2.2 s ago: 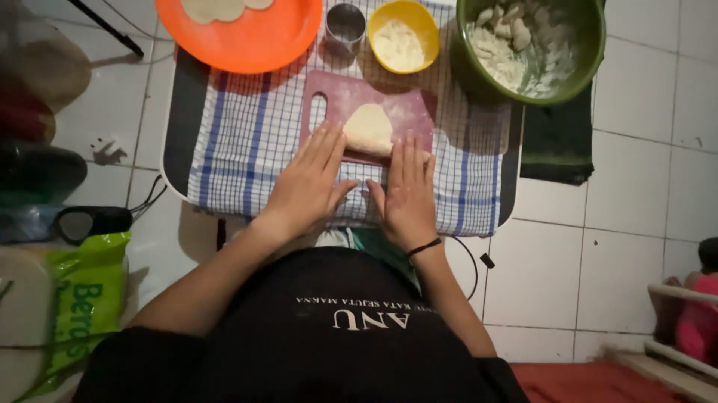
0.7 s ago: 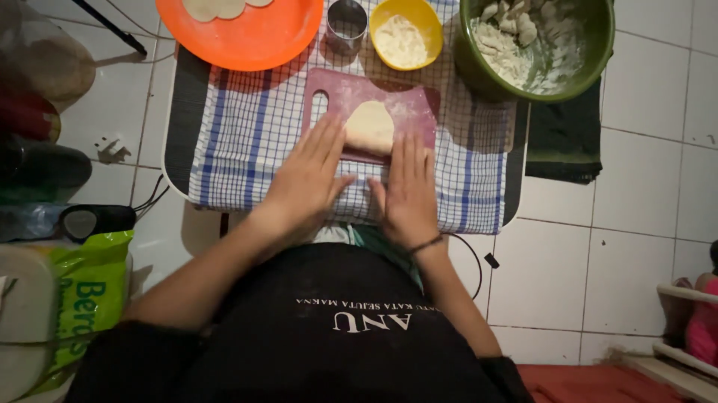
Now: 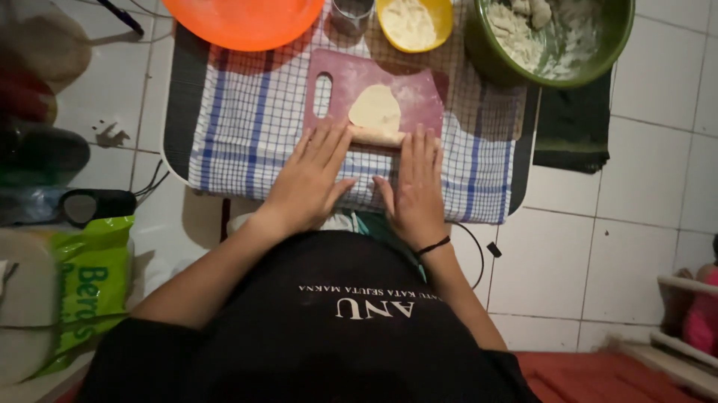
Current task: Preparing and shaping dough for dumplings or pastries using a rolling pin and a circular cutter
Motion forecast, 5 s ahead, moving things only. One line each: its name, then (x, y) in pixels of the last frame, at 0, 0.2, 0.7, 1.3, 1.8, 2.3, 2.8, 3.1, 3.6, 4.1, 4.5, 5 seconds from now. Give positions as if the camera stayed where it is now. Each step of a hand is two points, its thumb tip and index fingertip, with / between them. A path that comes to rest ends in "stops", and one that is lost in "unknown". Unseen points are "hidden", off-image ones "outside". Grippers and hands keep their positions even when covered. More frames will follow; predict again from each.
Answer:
wooden rolling pin: (377, 137) (376, 140) (376, 130) (378, 100) (380, 107) (377, 112) (378, 118) (378, 100) (376, 103) (376, 119) (374, 99) (375, 100)
flattened piece of dough: (375, 109) (375, 109) (375, 109) (371, 124) (369, 122) (371, 121) (374, 122) (369, 126) (368, 129) (371, 122) (367, 127) (368, 130)
left hand: (356, 181)/(351, 132) (349, 169)/(351, 131) (343, 135)/(343, 118) (355, 111)/(343, 65) (356, 126)/(345, 78) (356, 145)/(348, 99) (360, 154)/(350, 106) (362, 112)/(346, 62) (361, 123)/(348, 75) (360, 160)/(348, 111) (361, 110)/(344, 62) (359, 113)/(343, 62)
right hand: (374, 178)/(405, 136) (388, 172)/(405, 140) (407, 138)/(408, 121) (386, 114)/(406, 73) (382, 130)/(407, 86) (378, 145)/(407, 102) (377, 154)/(407, 112) (381, 117)/(409, 78) (376, 125)/(405, 84) (372, 160)/(404, 117) (375, 119)/(406, 78) (380, 117)/(407, 76)

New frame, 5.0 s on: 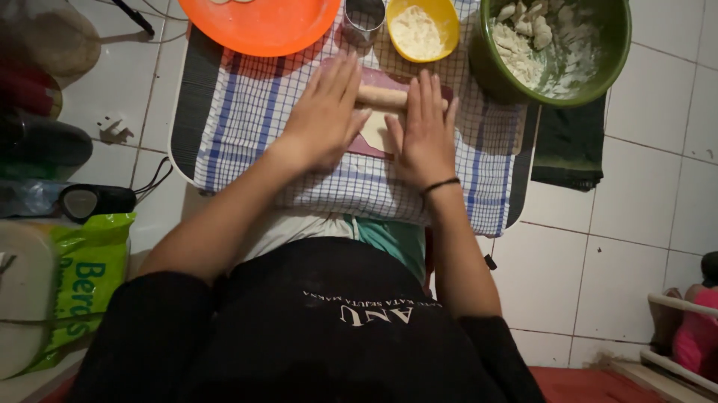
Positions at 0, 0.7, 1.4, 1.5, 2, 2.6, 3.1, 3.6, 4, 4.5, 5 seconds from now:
wooden rolling pin: (386, 97) (384, 127) (386, 161) (398, 154) (474, 100) (470, 113) stops
round metal cutter: (363, 19) (363, 19) (363, 19) (363, 19) (368, 17) (388, 119) (389, 121) (387, 125) (383, 123) (375, 123) (372, 121)
flattened piece of dough: (377, 127) (386, 117) (387, 139) stops
left hand: (369, 110)/(356, 63) (367, 149)/(359, 102) (344, 114)/(349, 108) (351, 66)/(354, 46) (364, 36)/(355, 22) (383, 141)/(389, 95) (374, 145)/(385, 96) (376, 113)/(386, 98) (374, 114)/(378, 108) (370, 114)/(375, 105) (374, 140)/(389, 82)
right hand: (389, 116)/(415, 79) (386, 149)/(414, 107) (405, 162)/(405, 151) (419, 163)/(416, 146) (482, 159)/(491, 124) (401, 150)/(422, 116) (397, 155)/(413, 121) (376, 143)/(407, 102) (373, 136)/(395, 100) (383, 133)/(384, 94) (358, 146)/(366, 117)

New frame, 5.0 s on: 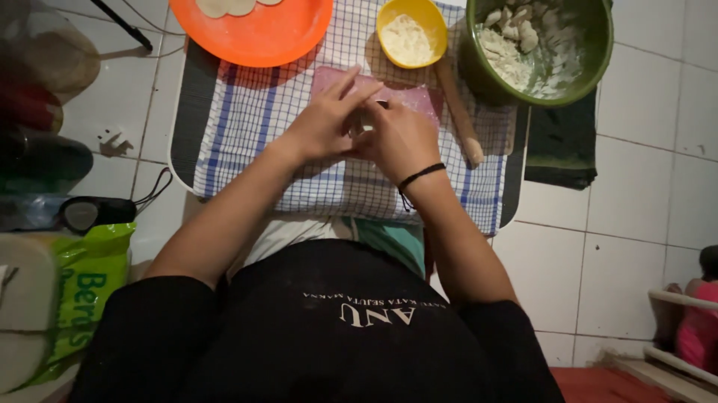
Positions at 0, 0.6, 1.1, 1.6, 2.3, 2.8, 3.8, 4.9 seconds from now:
round metal cutter: (368, 122) (365, 125) (359, 123) (364, 120) (371, 123) (377, 120) (357, 34) (357, 34)
flattened piece of dough: (382, 130) (382, 130) (382, 130) (382, 130) (382, 130) (382, 130) (382, 130) (410, 123)
left hand: (370, 142)/(383, 85) (366, 143)/(378, 86) (354, 137)/(376, 88) (361, 137)/(374, 88) (361, 146)/(377, 89) (370, 147)/(384, 86) (373, 98)/(365, 80) (378, 142)/(369, 119)
right hand: (355, 145)/(362, 117) (364, 145)/(364, 125) (358, 138)/(361, 130) (354, 144)/(369, 126) (371, 145)/(366, 134) (405, 141)/(421, 106) (377, 155)/(399, 119) (430, 128)/(436, 122)

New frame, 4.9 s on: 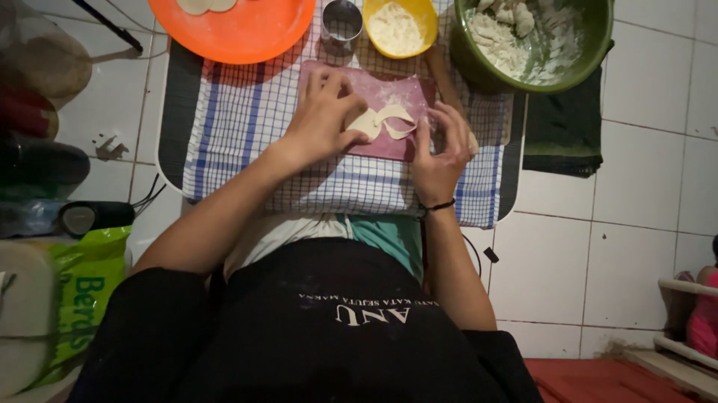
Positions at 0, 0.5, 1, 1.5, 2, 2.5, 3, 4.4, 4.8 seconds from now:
flattened piece of dough: (395, 118) (395, 119) (392, 118) (393, 114) (389, 112) (381, 106) (372, 99) (386, 106) (388, 111)
round dough wrapper: (363, 125) (365, 138) (364, 146) (366, 142) (365, 136) (372, 124) (280, 31) hidden hidden
left hand: (369, 137)/(359, 114) (368, 134)/(364, 125) (366, 139)/(358, 131) (369, 171)/(365, 145) (368, 145)/(359, 142) (361, 133)/(366, 117) (278, 31)/outside (376, 123)/(373, 107) (388, 142)/(387, 118)
right hand: (421, 121)/(426, 114) (418, 122)/(424, 115) (403, 126)/(409, 118) (397, 127)/(403, 122) (395, 127)/(399, 121) (385, 108)/(375, 101) (288, 20)/outside (389, 135)/(396, 106) (390, 110)/(393, 99)

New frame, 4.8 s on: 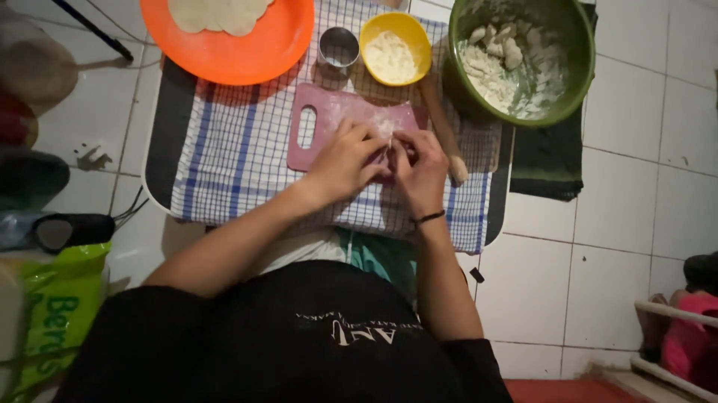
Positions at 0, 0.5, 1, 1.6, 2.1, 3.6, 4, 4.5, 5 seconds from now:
flattened piece of dough: (388, 146) (380, 139) (385, 148) (403, 142) (400, 128) (400, 128) (400, 128) (400, 128) (398, 135)
small lump of dough: hidden hidden hidden hidden hidden (505, 25) (507, 28) (491, 41) (401, 124)
left hand: (386, 174)/(386, 151) (375, 163)/(379, 150) (387, 165)/(390, 142) (384, 159)/(380, 144) (469, 46)/(469, 38) (488, 34)/(488, 36) (488, 31)/(491, 26) (475, 68)/(470, 45) (381, 160)/(383, 137)
right hand: (390, 144)/(393, 135) (396, 162)/(382, 129) (388, 146)/(392, 137) (528, 88)/(530, 82) (487, 49)/(492, 44) (506, 22)/(507, 27) (510, 24)/(509, 17) (494, 48)/(496, 40) (399, 141)/(402, 118)

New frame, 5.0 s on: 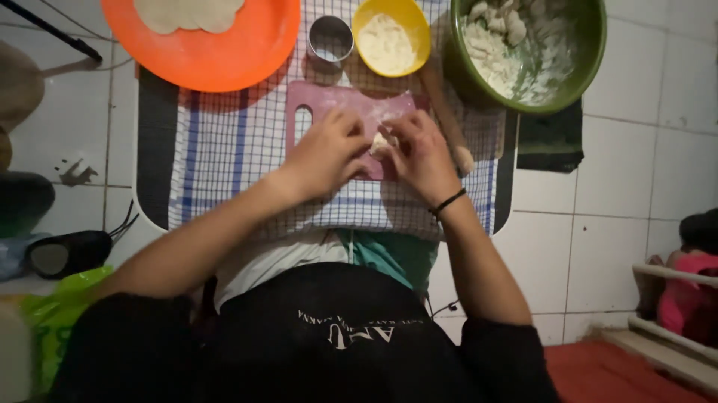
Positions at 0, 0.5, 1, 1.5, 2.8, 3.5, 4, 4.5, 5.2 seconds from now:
flattened piece of dough: (380, 144) (369, 149) (354, 160) (347, 159) (352, 152) (355, 148) (375, 135) (363, 148) (364, 138)
left hand: (367, 169)/(366, 147) (364, 164)/(362, 142) (347, 144)/(349, 133) (345, 142)/(348, 132) (347, 143)/(350, 136) (345, 138)/(351, 134) (340, 134)/(348, 136) (339, 134)/(348, 135) (342, 137)/(350, 141)
right hand: (382, 150)/(383, 129) (373, 152)/(369, 132) (358, 152)/(351, 143) (358, 153)/(352, 137) (353, 147)/(349, 146) (357, 148)/(345, 145) (364, 143)/(374, 109) (354, 150)/(352, 141) (373, 143)/(371, 121)

